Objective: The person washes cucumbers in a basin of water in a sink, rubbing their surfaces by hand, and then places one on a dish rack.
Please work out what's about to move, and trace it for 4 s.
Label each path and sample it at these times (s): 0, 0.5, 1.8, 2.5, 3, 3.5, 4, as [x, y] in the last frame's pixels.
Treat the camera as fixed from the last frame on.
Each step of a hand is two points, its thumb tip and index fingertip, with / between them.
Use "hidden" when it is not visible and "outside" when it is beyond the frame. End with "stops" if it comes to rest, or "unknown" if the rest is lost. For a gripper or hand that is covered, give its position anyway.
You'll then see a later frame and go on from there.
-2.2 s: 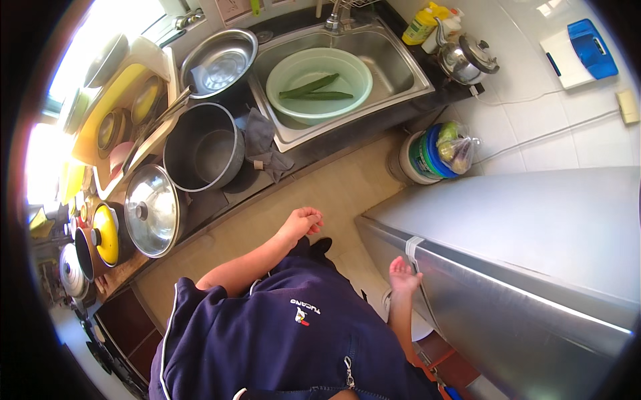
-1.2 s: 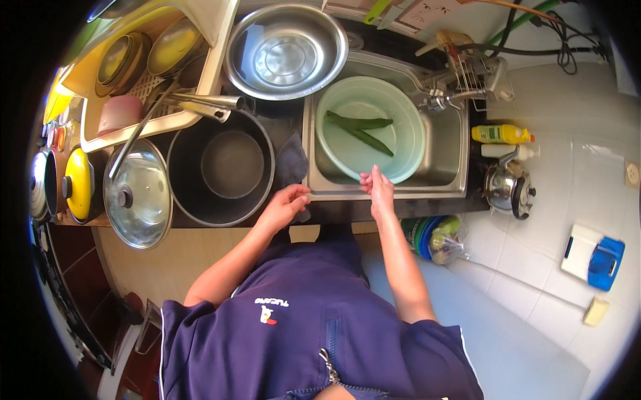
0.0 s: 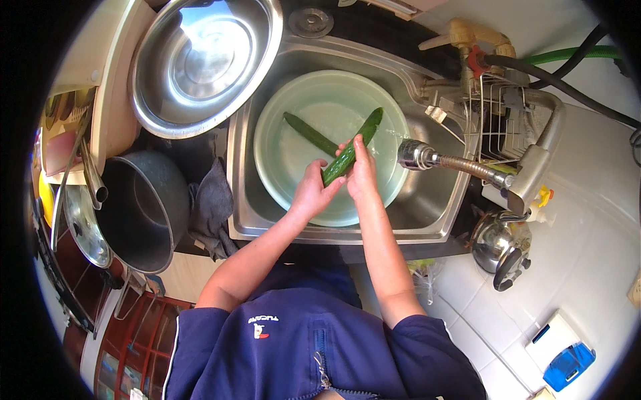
long green cucumber: [353, 148] [333, 169] [339, 175] [352, 195] [381, 203] [379, 200] [359, 183]
left hand: [339, 177]/[324, 164] [328, 175]/[321, 185] [335, 199]/[328, 184] [349, 211]/[338, 196] [366, 219]/[357, 216] [368, 216]/[359, 214] [358, 201]/[346, 182]
right hand: [360, 137]/[349, 141] [337, 141]/[348, 123] [388, 148]/[390, 134] [419, 158]/[413, 161] [420, 166]/[412, 167] [418, 161]/[417, 159] [403, 162]/[417, 149]

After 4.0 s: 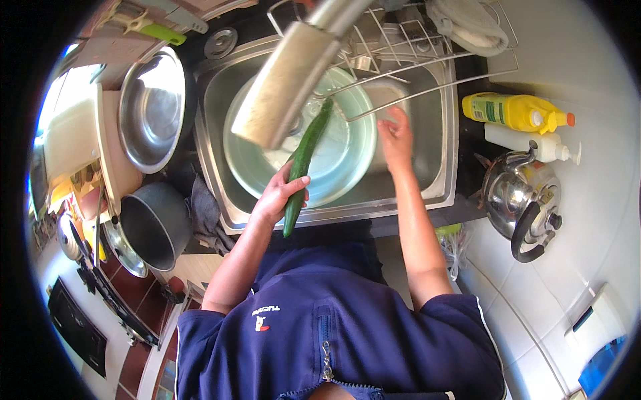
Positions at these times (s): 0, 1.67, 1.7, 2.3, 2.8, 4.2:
long green cucumber: [302, 162] [285, 150] [284, 150] [303, 139] [309, 138] [296, 160]
left hand: [310, 179]/[307, 163] [286, 198]/[281, 201] [286, 198]/[281, 202] [300, 185]/[289, 170] [297, 175]/[286, 157] [272, 180]/[289, 199]
right hand: [373, 125]/[390, 108] [305, 79]/[291, 91] [303, 79]/[288, 90] [291, 107]/[307, 95] [323, 78]/[325, 89] [323, 85]/[321, 101]

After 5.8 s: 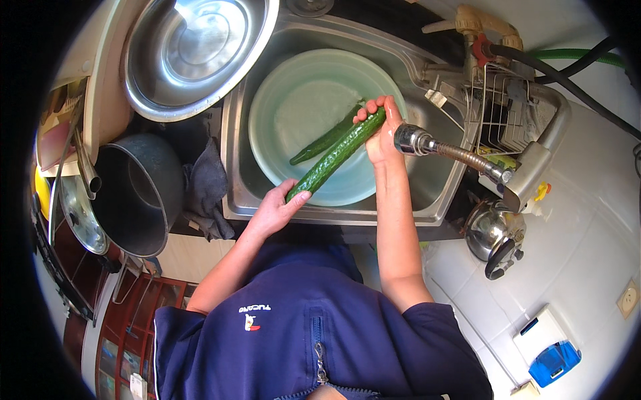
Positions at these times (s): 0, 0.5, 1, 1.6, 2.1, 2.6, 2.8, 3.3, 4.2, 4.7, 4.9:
long green cucumber: [337, 156] [338, 163] [350, 183] [342, 150] [346, 146] [349, 149] [342, 124] [342, 152] [344, 156] [342, 144] [346, 161]
left hand: [308, 195]/[302, 191] [299, 189]/[306, 205] [312, 183]/[318, 220] [300, 180]/[320, 206] [309, 172]/[320, 194] [326, 174]/[328, 189] [324, 156]/[323, 159] [315, 167]/[330, 194] [325, 192]/[316, 162] [320, 190]/[317, 168] [314, 202]/[310, 185]
right hand: [392, 97]/[379, 102] [401, 100]/[390, 110] [415, 104]/[411, 129] [412, 95]/[400, 90] [397, 90]/[386, 96] [396, 93]/[387, 101] [326, 126]/[329, 131] [353, 110]/[351, 122] [378, 102]/[370, 114] [336, 128]/[334, 135] [374, 101]/[372, 110]

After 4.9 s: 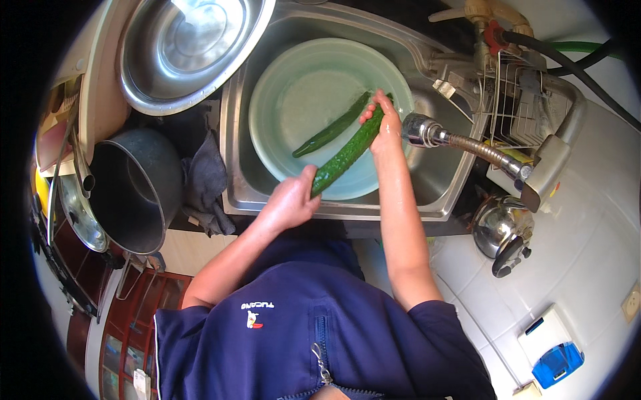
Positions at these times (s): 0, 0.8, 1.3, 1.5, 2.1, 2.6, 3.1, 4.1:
long green cucumber: [350, 153] [331, 152] [339, 154] [347, 143] [388, 118] [379, 142] [351, 118] [349, 120]
left hand: [317, 196]/[313, 178] [305, 181]/[313, 200] [315, 183]/[316, 192] [296, 155]/[295, 165] [405, 113]/[400, 120] [371, 185]/[371, 137] [335, 138]/[342, 163] [326, 139]/[331, 150]
right hand: [379, 92]/[376, 100] [358, 96]/[350, 106] [377, 93]/[373, 102] [416, 99]/[412, 109] [395, 143]/[388, 147] [385, 102]/[382, 118] [346, 111]/[343, 120] [335, 115]/[335, 121]

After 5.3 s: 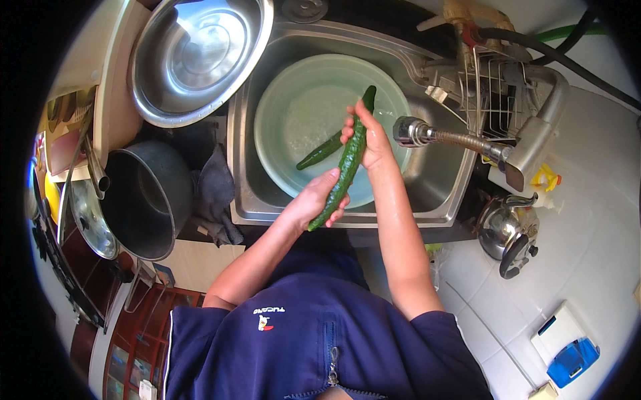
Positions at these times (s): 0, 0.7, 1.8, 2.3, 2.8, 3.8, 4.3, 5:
long green cucumber: [352, 158] [358, 170] [350, 157] [347, 161] [346, 167] [364, 116] [384, 128] [386, 129]
left hand: [334, 168]/[350, 186] [342, 185]/[349, 198] [330, 166]/[341, 186] [326, 165]/[339, 186] [325, 168]/[341, 196] [322, 102]/[307, 110] [384, 107]/[388, 117] [373, 159]/[371, 157]
right hand: [360, 104]/[349, 110] [395, 95]/[382, 107] [375, 102]/[369, 108] [375, 106]/[368, 116] [357, 120]/[357, 127] [451, 129]/[432, 120] [424, 153]/[414, 145] [398, 112]/[381, 111]

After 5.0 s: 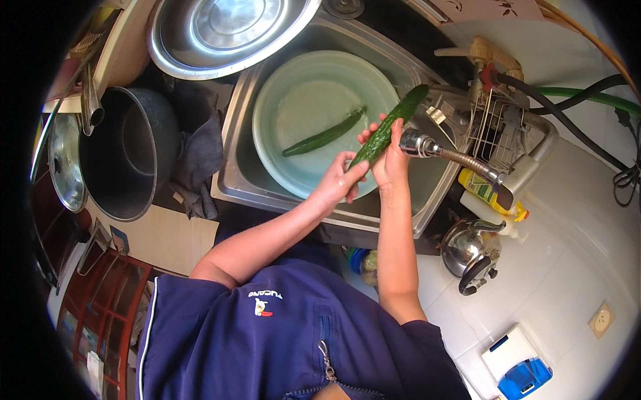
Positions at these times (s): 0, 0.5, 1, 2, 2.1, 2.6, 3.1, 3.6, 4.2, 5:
long green cucumber: [383, 135] [366, 146] [363, 151] [361, 164] [365, 167] [356, 156] [358, 145] [346, 161] [351, 163] [348, 158]
left hand: [366, 160]/[361, 158] [350, 174]/[339, 157] [347, 162]/[352, 165] [345, 178]/[349, 174] [348, 178]/[354, 175] [346, 184]/[340, 155] [346, 172]/[341, 148] [324, 165]/[339, 163] [321, 193]/[325, 184] [304, 167]/[304, 187]
right hand: [398, 122]/[381, 118] [383, 109]/[379, 113] [398, 113]/[382, 112] [406, 113]/[395, 114] [408, 116]/[397, 116] [398, 103]/[390, 116] [381, 105]/[373, 117] [387, 111]/[373, 113] [413, 106]/[385, 111] [417, 108]/[399, 114]

